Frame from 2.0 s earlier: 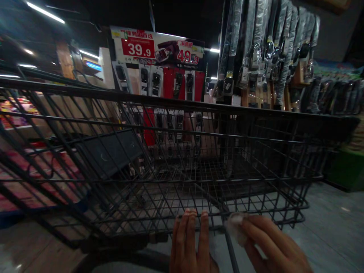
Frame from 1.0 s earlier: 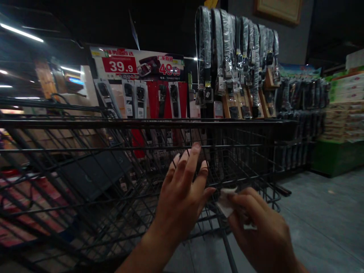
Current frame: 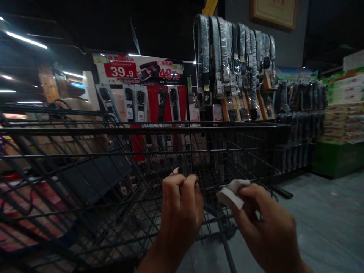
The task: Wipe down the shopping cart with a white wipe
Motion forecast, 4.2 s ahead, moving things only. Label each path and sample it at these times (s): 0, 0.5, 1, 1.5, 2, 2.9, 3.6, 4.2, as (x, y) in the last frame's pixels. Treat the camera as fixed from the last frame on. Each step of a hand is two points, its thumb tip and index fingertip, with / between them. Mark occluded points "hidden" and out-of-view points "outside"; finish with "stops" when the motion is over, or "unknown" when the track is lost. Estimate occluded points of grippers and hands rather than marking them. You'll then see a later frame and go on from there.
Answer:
white wipe: (232, 193) (219, 180) (221, 207) (235, 205) (222, 193) (203, 189) (244, 151) (151, 151)
left hand: (194, 186)/(197, 176) (189, 182)/(177, 163) (192, 182)/(181, 163) (193, 184)/(188, 172) (193, 185)/(189, 174) stops
right hand: (234, 196)/(233, 199) (222, 181)/(219, 183) (233, 213)/(222, 211) (242, 215)/(236, 211) (232, 199)/(223, 190) (217, 194)/(208, 183) (250, 155)/(243, 146) (163, 157)/(155, 160)

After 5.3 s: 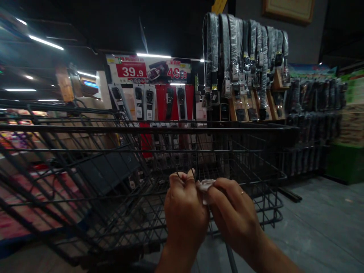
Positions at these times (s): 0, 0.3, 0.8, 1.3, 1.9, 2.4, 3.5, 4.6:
white wipe: (205, 188) (216, 208) (222, 227) (236, 180) (238, 236) (229, 221) (244, 233) (264, 208)
black wire shopping cart: (172, 182) (172, 181) (172, 181) (173, 179) (175, 178) (175, 175) (177, 173) (179, 172)
left hand: (193, 183)/(192, 173) (195, 181)/(193, 171) (198, 181)/(194, 171) (197, 182)/(194, 173) (200, 182)/(195, 172) (201, 182)/(196, 174) (200, 183)/(195, 174) (214, 199)/(214, 180)
right hand: (214, 195)/(205, 190) (223, 211)/(215, 213) (231, 232)/(221, 232) (244, 185)/(238, 182) (250, 236)/(240, 234) (237, 225)/(228, 220) (257, 232)/(247, 230) (267, 211)/(263, 205)

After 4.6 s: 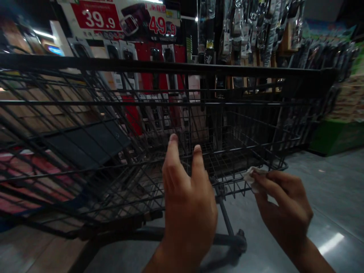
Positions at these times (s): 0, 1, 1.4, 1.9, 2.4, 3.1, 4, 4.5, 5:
white wipe: (254, 177) (237, 187) (209, 185) (221, 203) (213, 186) (245, 199) (259, 168) (260, 179) (265, 182)
black wire shopping cart: (155, 142) (159, 141) (161, 142) (163, 144) (166, 148) (164, 151) (166, 149) (165, 153) (165, 149)
left hand: (198, 171)/(200, 149) (195, 203)/(194, 184) (198, 208)/(198, 188) (203, 218)/(205, 193) (207, 218)/(210, 199) (184, 220)/(188, 206) (195, 227)/(197, 198) (197, 232)/(200, 202) unknown
right hand: (257, 180)/(253, 175) (242, 192)/(237, 186) (219, 189)/(210, 183) (234, 203)/(223, 198) (220, 190)/(211, 183) (256, 200)/(247, 191) (254, 166)/(254, 165) (253, 176)/(263, 196) (254, 177)/(267, 196)

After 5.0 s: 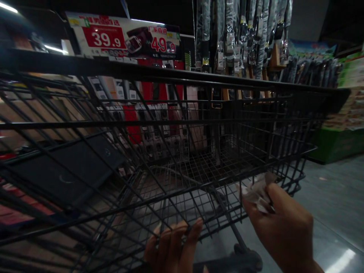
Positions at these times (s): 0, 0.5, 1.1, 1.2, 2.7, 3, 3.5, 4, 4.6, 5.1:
white wipe: (259, 193) (249, 180) (245, 182) (244, 183) (179, 168) (170, 159) (182, 192) (141, 165) (189, 200) (170, 120)
black wire shopping cart: (163, 159) (163, 156) (172, 152) (172, 151) (177, 156) (176, 157) (177, 156) (176, 157) (171, 159) (171, 159)
right hand: (248, 187)/(261, 207) (241, 180)/(243, 185) (250, 188)/(242, 181) (251, 190)/(242, 184) (188, 173)/(176, 170) (179, 168)/(163, 156) (184, 197)/(178, 196) (156, 172)/(139, 167) (196, 211)/(181, 205) (182, 126)/(165, 126)

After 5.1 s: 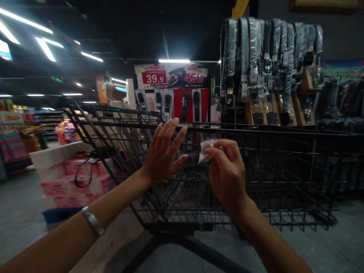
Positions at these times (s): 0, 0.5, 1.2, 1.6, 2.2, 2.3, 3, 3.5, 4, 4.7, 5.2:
white wipe: (206, 151) (254, 155) (265, 143) (226, 163) (266, 173) (280, 167) (242, 182) (278, 182) (227, 188) (218, 138) (229, 189)
black wire shopping cart: (202, 178) (199, 176) (201, 178) (197, 177) (198, 177) (199, 178) (196, 176) (195, 174) (195, 174) (199, 175) (194, 173)
left hand: (188, 156)/(187, 130) (203, 147)/(193, 124) (219, 144)/(206, 126) (214, 177)/(218, 160) (221, 191)/(222, 178) (223, 192)/(223, 178) (225, 192)/(224, 179) (224, 192)/(225, 179) (226, 194)/(224, 180) (222, 198)/(224, 180) (226, 200)/(225, 179)
right hand: (215, 156)/(203, 155) (265, 159)/(251, 156) (272, 152)/(262, 143) (235, 172)/(224, 168) (275, 172)/(268, 174) (288, 171)/(280, 171) (250, 184)/(238, 189) (288, 181)/(277, 170) (234, 189)/(224, 179) (224, 147)/(212, 137) (235, 197)/(225, 186)

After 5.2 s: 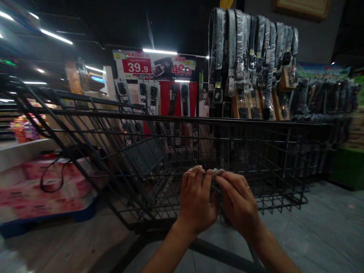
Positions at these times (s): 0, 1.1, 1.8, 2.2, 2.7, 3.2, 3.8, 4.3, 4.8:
white wipe: (216, 180) (227, 176) (218, 183) (207, 184) (213, 198) (199, 183) (217, 211) (213, 213) (218, 218)
black wire shopping cart: (182, 168) (183, 163) (183, 159) (186, 158) (187, 159) (188, 158) (187, 156) (187, 154) (187, 153)
left hand: (213, 192)/(212, 172) (213, 191)/(214, 172) (199, 220)/(203, 203) (201, 219)/(203, 202) (201, 221)/(204, 202) (201, 222)/(203, 203) (193, 224)/(198, 204) (195, 224)/(199, 205) (194, 230)/(200, 214)
right hand: (222, 189)/(212, 178) (231, 189)/(220, 180) (221, 198)/(213, 190) (208, 196)/(200, 186) (218, 208)/(208, 203) (202, 196)/(192, 186) (224, 222)/(212, 212) (215, 230)/(206, 220) (225, 228)/(217, 222)

